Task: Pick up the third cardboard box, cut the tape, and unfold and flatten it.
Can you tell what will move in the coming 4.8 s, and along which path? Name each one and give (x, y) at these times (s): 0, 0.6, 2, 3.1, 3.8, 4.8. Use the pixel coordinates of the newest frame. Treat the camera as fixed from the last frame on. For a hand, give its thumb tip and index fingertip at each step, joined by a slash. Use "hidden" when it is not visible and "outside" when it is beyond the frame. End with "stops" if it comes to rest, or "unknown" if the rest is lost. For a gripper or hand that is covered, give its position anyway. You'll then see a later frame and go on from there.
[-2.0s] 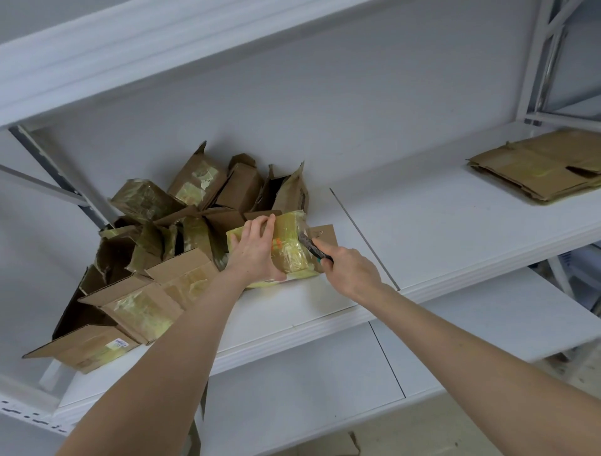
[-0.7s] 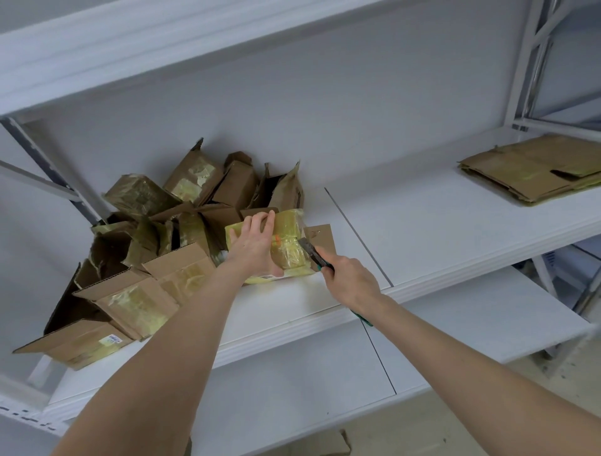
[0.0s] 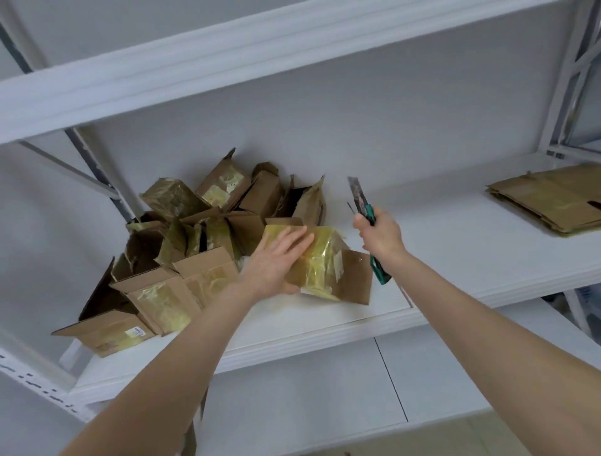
small yellow-taped cardboard box: (313, 263) (296, 274) (326, 254) (313, 256) (311, 254) (308, 269)
green utility knife: (370, 226) (344, 251) (395, 259) (368, 268) (370, 286) (425, 289)
left hand: (300, 288)/(309, 230) (280, 250)/(269, 242) (321, 290)/(321, 218) (305, 288)/(301, 222) (304, 284)/(298, 218) (313, 275)/(290, 229)
right hand: (355, 213)/(357, 220) (335, 225)/(330, 233) (383, 238)/(378, 241) (360, 266)/(348, 241) (361, 288)/(346, 268) (316, 263)/(340, 257)

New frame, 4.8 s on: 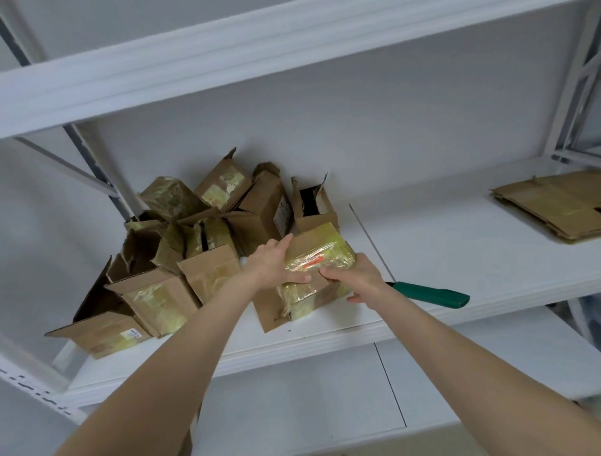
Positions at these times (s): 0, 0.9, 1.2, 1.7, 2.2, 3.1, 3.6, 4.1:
small yellow-taped cardboard box: (308, 273) (300, 277) (301, 271) (324, 255) (313, 241) (311, 255) (299, 252) (304, 253)
left hand: (313, 279)/(290, 231) (311, 253)/(300, 235) (296, 225)/(294, 236) (316, 213)/(320, 216) (280, 194)/(279, 198) (292, 215)/(291, 222) (271, 218)/(240, 215) (266, 257)/(274, 247)
right hand: (316, 267)/(340, 261) (321, 271)/(336, 265) (321, 270)/(343, 267) (346, 253)/(354, 259) (365, 251)/(364, 246) (316, 251)/(345, 230) (345, 233)/(340, 232) (356, 231)/(350, 227)

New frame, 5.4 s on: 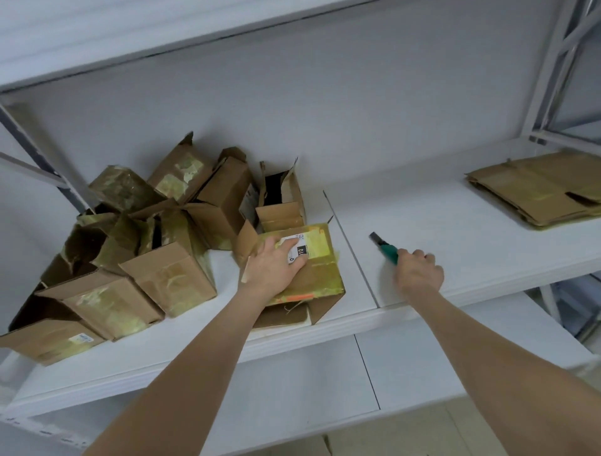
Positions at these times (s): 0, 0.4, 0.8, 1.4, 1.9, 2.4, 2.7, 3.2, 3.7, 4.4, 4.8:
small yellow-taped cardboard box: (295, 273) (290, 274) (286, 265) (292, 284) (304, 291) stops
green utility knife: (393, 254) (403, 261) stops
left hand: (304, 252)/(294, 235) (286, 266)/(267, 242) (251, 257)/(214, 258) (253, 273)/(223, 252) (310, 299)/(294, 272) (294, 271)/(285, 256) (292, 271)/(286, 253) (290, 271)/(285, 255) (296, 295)/(286, 274) (296, 296)/(285, 274) (288, 267)/(281, 251)
right hand: (406, 264)/(403, 255) (300, 255)/(312, 261) (319, 270)/(323, 254) (332, 266)/(344, 260) (310, 255)/(311, 229) (303, 271)/(302, 252) (302, 268)/(303, 249) (301, 266)/(303, 247) (306, 273)/(307, 257) (306, 295)/(309, 271) (306, 294)/(309, 271)

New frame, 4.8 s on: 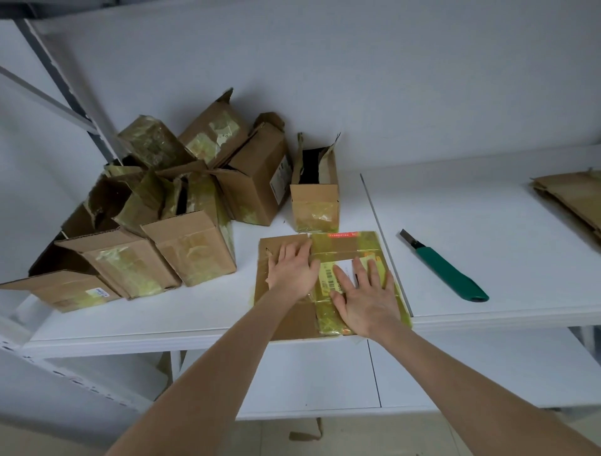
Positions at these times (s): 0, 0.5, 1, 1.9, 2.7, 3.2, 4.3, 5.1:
small yellow-taped cardboard box: (327, 285) (326, 290) (327, 291) (326, 284) (317, 281) (325, 260) (597, 187) (594, 208)
left hand: (316, 255)/(309, 236) (318, 261)/(312, 240) (318, 262)/(313, 241) (322, 291)/(311, 264) (305, 290)/(285, 268) (300, 271)/(263, 251) outside/(599, 163) outside
right hand: (332, 287)/(337, 262) (336, 253)/(338, 231) (329, 257)/(334, 236) (330, 287)/(336, 261) (352, 299)/(374, 271) (376, 290)/(390, 252) outside outside

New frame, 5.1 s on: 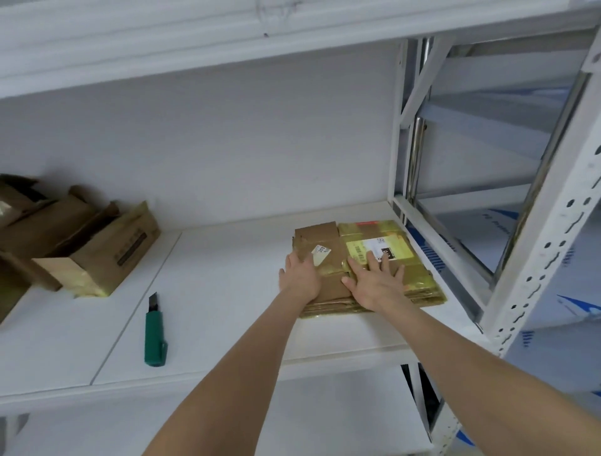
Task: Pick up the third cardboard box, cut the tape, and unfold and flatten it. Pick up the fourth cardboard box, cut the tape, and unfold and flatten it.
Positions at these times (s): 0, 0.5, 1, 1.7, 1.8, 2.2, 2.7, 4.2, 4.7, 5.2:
small yellow-taped cardboard box: (359, 261) (353, 243) stops
long printed cardboard box: (103, 251) (103, 251) (103, 251) (103, 253) (108, 253) (115, 255) (90, 292) (81, 305) (87, 308) (66, 272)
left hand: (319, 269)/(309, 252) (255, 287)/(233, 254) (27, 338)/(8, 304) (32, 267)/(10, 251) (37, 254)/(18, 250) (36, 268)/(47, 263) outside outside outside outside
right hand: (342, 274)/(349, 254) (279, 280)/(292, 250) (42, 335)/(72, 299) (54, 263)/(90, 252) (59, 252)/(91, 248) (61, 255)/(85, 261) outside/(25, 296) (99, 291)/(98, 293) (84, 335)/(102, 316) (43, 266)/(55, 259)

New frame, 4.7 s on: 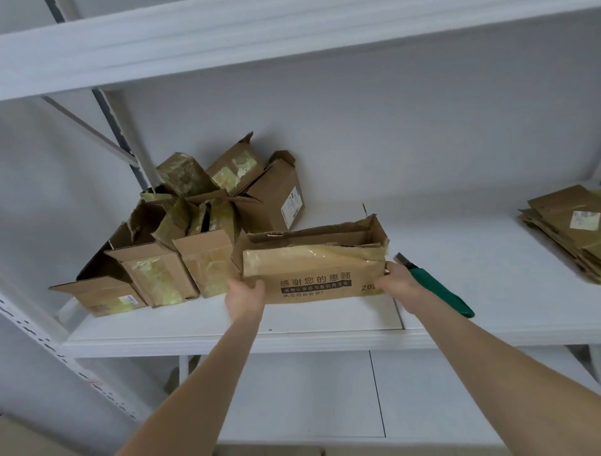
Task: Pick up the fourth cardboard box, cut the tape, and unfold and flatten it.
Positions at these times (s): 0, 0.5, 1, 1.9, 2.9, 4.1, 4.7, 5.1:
green utility knife: (435, 286) (435, 286) (436, 271) (439, 247) (344, 235) (305, 252) (330, 247) (372, 245)
long printed cardboard box: (314, 265) (315, 227) (312, 248) (332, 260) (328, 268) (331, 272) (330, 273) (326, 270)
left hand: (257, 282)/(238, 277) (263, 214)/(235, 205) (333, 265)/(308, 204) (353, 281)/(353, 226) (289, 286)/(263, 235) (284, 293)/(266, 241) (283, 292)/(267, 240) (275, 289)/(263, 235)
right hand: (375, 283)/(374, 269) (375, 209)/(378, 205) (373, 221)/(374, 223) (436, 259)/(433, 257) (349, 237)/(355, 243) (305, 250)/(277, 249) (332, 248)/(307, 250) (361, 248)/(337, 246)

